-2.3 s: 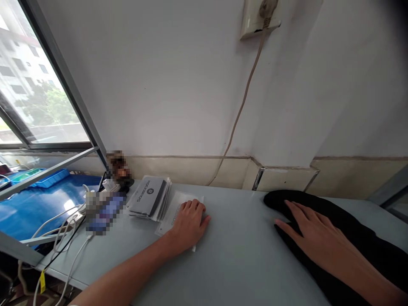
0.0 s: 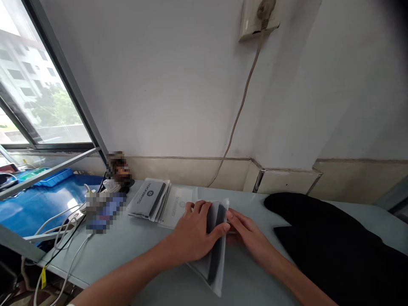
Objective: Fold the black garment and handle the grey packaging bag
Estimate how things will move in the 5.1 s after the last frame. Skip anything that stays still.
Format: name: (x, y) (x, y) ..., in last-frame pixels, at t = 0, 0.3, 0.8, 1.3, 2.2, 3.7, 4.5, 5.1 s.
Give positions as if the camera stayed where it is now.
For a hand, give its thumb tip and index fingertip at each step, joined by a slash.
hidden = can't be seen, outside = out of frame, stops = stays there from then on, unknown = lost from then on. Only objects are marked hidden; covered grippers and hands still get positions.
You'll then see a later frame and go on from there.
black fabric garment: hidden hidden hidden hidden hidden hidden (219, 259) (217, 223)
translucent grey ROCKBROS bag: (209, 245) (224, 253) (229, 263) (228, 268) (227, 271) (212, 255) (217, 261) (214, 221)
left hand: (223, 223)/(215, 205) (213, 209)/(208, 204) (217, 221)/(209, 226) (218, 224)/(211, 230) (219, 224)/(209, 233) (205, 203)/(203, 217) (208, 208)/(207, 216) (202, 202)/(201, 208)
right hand: (224, 210)/(212, 211) (226, 212)/(220, 212) (219, 214)/(225, 227) (217, 221)/(226, 234) (217, 224)/(228, 238) (218, 225)/(216, 230) (214, 264)/(203, 250) (222, 215)/(217, 212)

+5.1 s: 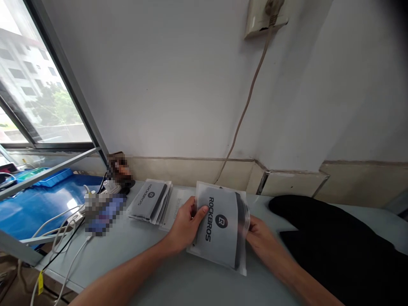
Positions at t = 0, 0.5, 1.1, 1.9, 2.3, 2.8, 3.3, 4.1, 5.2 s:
black fabric garment: (222, 227) (254, 202) (238, 222) (237, 228) (238, 227) (229, 221) (229, 222) (235, 258) (227, 220)
translucent grey ROCKBROS bag: (220, 226) (189, 207) (190, 212) (188, 214) (182, 211) stops
left hand: (206, 205)/(204, 211) (184, 190)/(181, 187) (194, 208)/(194, 202) (200, 212)/(197, 199) (202, 218)/(197, 201) (201, 216)/(196, 200) (201, 212)/(197, 197) (214, 220)/(214, 223) (217, 202)/(232, 201)
right hand: (228, 219)/(221, 215) (257, 199)/(254, 194) (241, 209)/(235, 198) (237, 209)/(235, 203) (241, 212)/(246, 194) (220, 227)/(229, 203) (232, 223)/(225, 208) (226, 234)/(226, 232) (240, 219)/(231, 202)

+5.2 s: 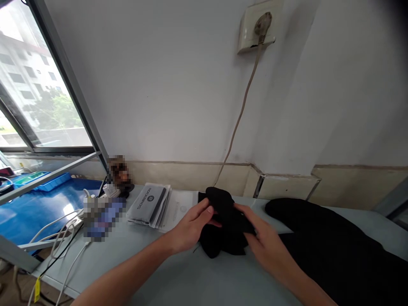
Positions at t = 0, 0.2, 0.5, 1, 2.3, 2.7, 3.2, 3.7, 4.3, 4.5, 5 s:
black fabric garment: (224, 223) (242, 234) (259, 250) (238, 257) (246, 262) (252, 275) (246, 267) (250, 265) stops
left hand: (214, 204)/(229, 204) (226, 229)/(215, 187) (230, 224)/(220, 193) (218, 244)/(221, 226) (205, 216)/(213, 211) outside/(244, 263) (234, 253)/(235, 230) (232, 264)/(224, 221) (231, 264)/(224, 219) stops
right hand: (237, 221)/(229, 205) (252, 210)/(238, 209) (247, 199)/(238, 197) (230, 223)/(230, 220) (241, 255)/(236, 209) (239, 222)/(240, 224) (228, 220)/(222, 202) (237, 223)/(232, 202) (234, 224)/(234, 203) stops

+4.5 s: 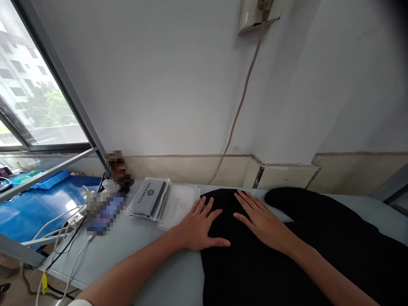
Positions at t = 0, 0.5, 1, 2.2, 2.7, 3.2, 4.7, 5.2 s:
black fabric garment: (251, 253) (251, 253) (251, 253) (251, 253) (250, 251) (253, 250) (377, 275) (355, 259)

